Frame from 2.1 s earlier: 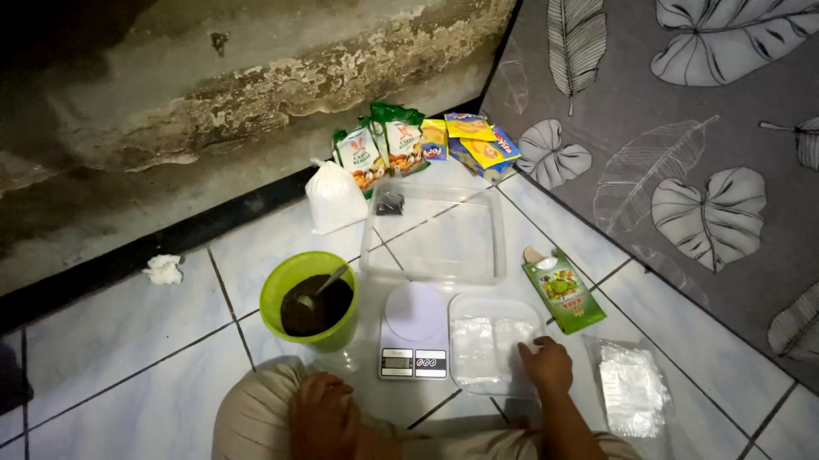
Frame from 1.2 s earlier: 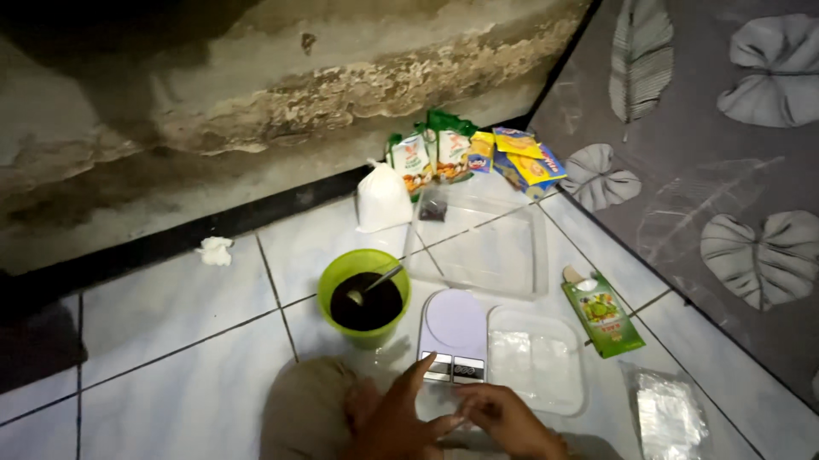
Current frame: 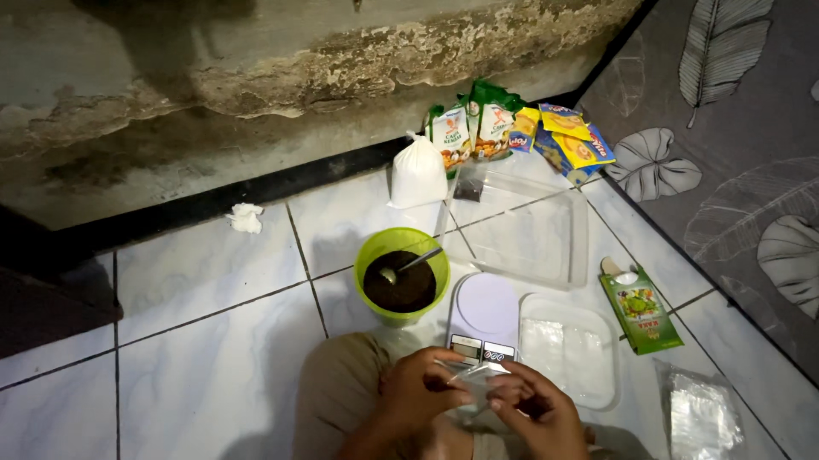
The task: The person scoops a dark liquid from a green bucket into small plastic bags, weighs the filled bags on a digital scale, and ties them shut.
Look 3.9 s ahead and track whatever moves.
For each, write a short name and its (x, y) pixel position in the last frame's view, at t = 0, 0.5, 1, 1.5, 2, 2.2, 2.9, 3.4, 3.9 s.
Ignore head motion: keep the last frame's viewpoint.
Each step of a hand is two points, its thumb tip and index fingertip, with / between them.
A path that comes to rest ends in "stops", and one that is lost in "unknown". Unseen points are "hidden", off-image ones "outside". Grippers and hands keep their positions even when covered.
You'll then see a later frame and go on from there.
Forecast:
small clear plastic bag: (473, 386) (474, 385) (473, 395) (466, 406) (468, 404) (468, 405) (464, 412) (470, 419) (465, 399)
left hand: (471, 398)/(465, 370) (465, 391)/(458, 370) (464, 391)/(460, 373) (471, 398)/(464, 380) (469, 397)/(460, 378) (469, 399)/(461, 378) (468, 403)/(460, 379) (472, 413)/(466, 384) (463, 380)/(458, 368)
right hand: (493, 405)/(502, 365) (493, 402)/(500, 380) (493, 404)/(500, 382) (503, 402)/(504, 381) (498, 400)/(495, 385) (498, 402)/(498, 401) (495, 402)/(504, 409) (493, 415)/(483, 408) (471, 408)/(445, 380)

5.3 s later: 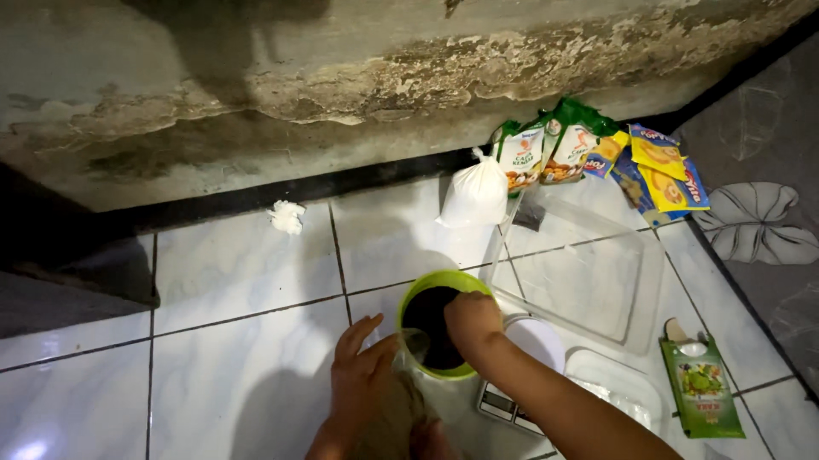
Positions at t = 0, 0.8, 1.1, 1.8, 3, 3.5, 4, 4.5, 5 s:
small clear plastic bag: (411, 348) (411, 347) (417, 340) (429, 329) (424, 326) (422, 337) (428, 334) (429, 330) (432, 326)
metal spoon: hidden hidden (460, 324) (476, 323) (466, 308) (440, 333) (452, 323) (490, 315) (473, 321)
left hand: (391, 348)/(397, 337) (389, 348)/(393, 336) (396, 340)/(402, 329) (422, 326)/(425, 316) (409, 327)/(416, 320) (404, 341)/(413, 334) (404, 336)/(412, 325) (414, 330)/(417, 316) (416, 326)/(421, 312)
right hand: (466, 321)/(464, 321) (450, 326)/(457, 332) (471, 326)/(465, 325) (495, 327)/(483, 330) (502, 315)/(498, 312) (451, 334)/(457, 328) (454, 331)/(461, 338) (509, 320)/(496, 320) (489, 324)/(489, 333)

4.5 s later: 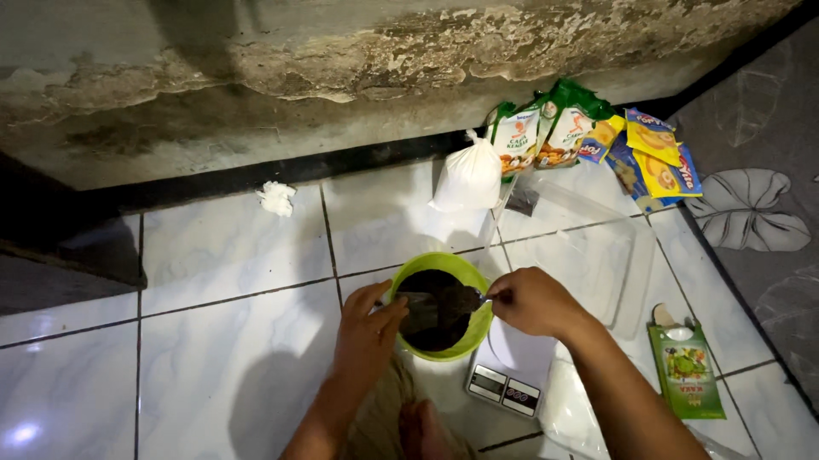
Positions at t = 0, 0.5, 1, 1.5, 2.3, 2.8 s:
small clear plastic bag: (417, 312) (421, 308) (417, 301) (410, 306) (427, 306) (482, 340)
metal spoon: (479, 298) (462, 303) (459, 293) (457, 284) (473, 328) (473, 328)
left hand: (402, 312)/(405, 298) (405, 308)/(410, 295) (410, 301)/(413, 293) (396, 307)/(397, 297) (432, 314)/(426, 305) (459, 336)/(459, 323)
right hand: (497, 303)/(485, 303) (477, 306)/(477, 315) (460, 310)/(461, 320) (474, 294)/(472, 293) (429, 321)/(438, 282) (508, 333)/(473, 314)

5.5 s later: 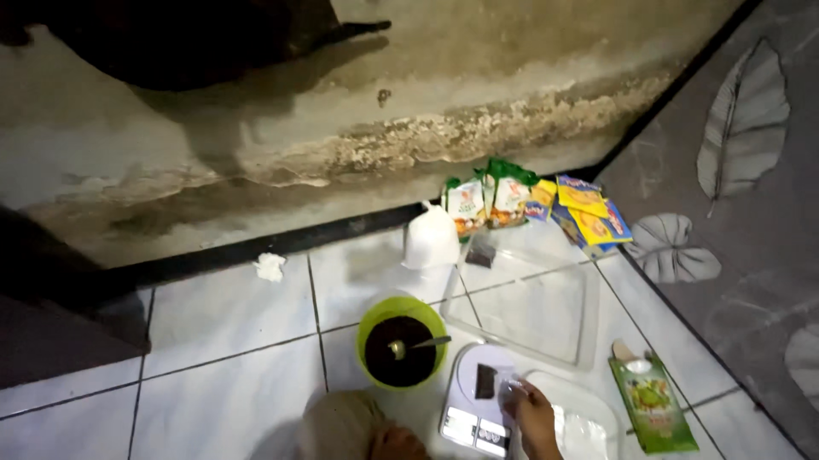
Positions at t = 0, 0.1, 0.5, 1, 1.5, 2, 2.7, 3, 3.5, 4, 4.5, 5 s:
small clear plastic bag: (494, 383) (493, 379) (493, 378) (493, 378) (493, 379) (492, 395) (438, 373) (431, 371) (431, 372) (427, 366) (487, 373) (488, 375)
left hand: (401, 429)/(407, 428) outside/(419, 459) outside outside outside (466, 447)/(451, 394) (425, 384)/(424, 373) (423, 381)/(425, 376) (424, 382)/(423, 374) (412, 366)/(421, 356) (419, 409)/(420, 393) outside/(427, 451)
right hand: (510, 385)/(513, 376) (511, 383)/(516, 376) (529, 391)/(534, 385) (530, 392)/(533, 388) (512, 393)/(511, 396) (519, 393)/(514, 391) (433, 351)/(415, 353) (433, 352)/(419, 356) (431, 352)/(424, 358) (434, 354)/(424, 342) (505, 357)/(495, 352) (507, 373)/(504, 366)

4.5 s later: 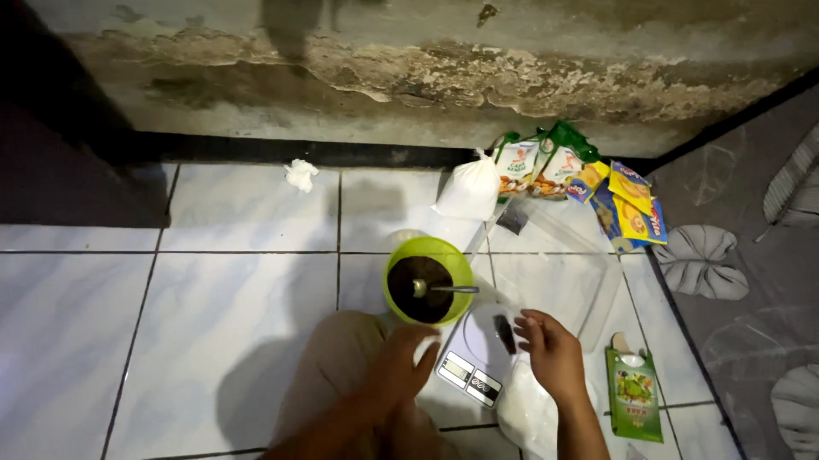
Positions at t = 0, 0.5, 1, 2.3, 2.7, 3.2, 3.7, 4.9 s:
small clear plastic bag: (508, 332) (494, 335) (496, 336) (496, 336) (496, 336) (499, 338) (530, 342) (450, 313)
left hand: (436, 348)/(439, 334) (427, 400)/(430, 387) (426, 398)/(427, 388) (427, 397)/(429, 387) (427, 396)/(429, 387) (428, 398)/(428, 387) (461, 391)/(455, 355) (450, 325)/(455, 321)
right hand: (531, 322)/(521, 315) (515, 337)/(512, 330) (543, 359)/(541, 355) (540, 375)/(539, 370) (529, 365)/(532, 365) (515, 354)/(515, 352) (541, 340)/(540, 337) (455, 294)/(441, 289)

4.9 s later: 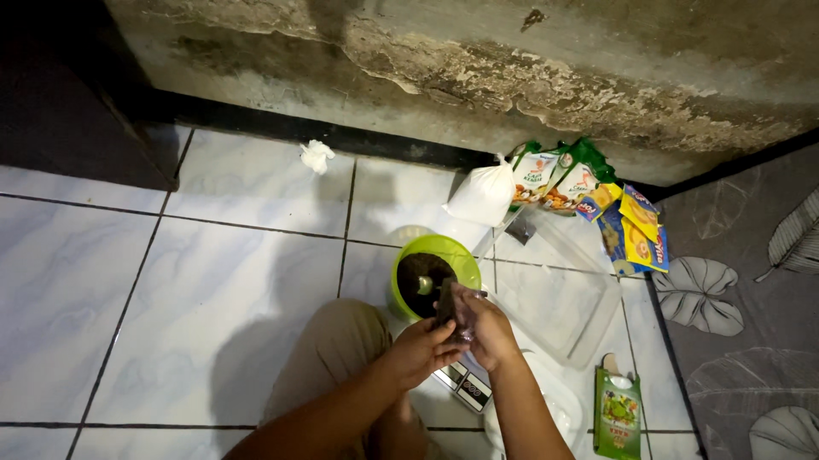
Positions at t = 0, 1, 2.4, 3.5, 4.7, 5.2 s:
small clear plastic bag: (456, 310) (452, 310) (522, 349) (493, 339) stops
left hand: (453, 323)/(458, 320) (452, 324)/(456, 323) (440, 378)/(444, 347) (426, 393)/(429, 380) stops
right hand: (463, 292)/(449, 286) (461, 293)/(450, 289) (541, 345)/(531, 344) (532, 374)/(534, 370) stops

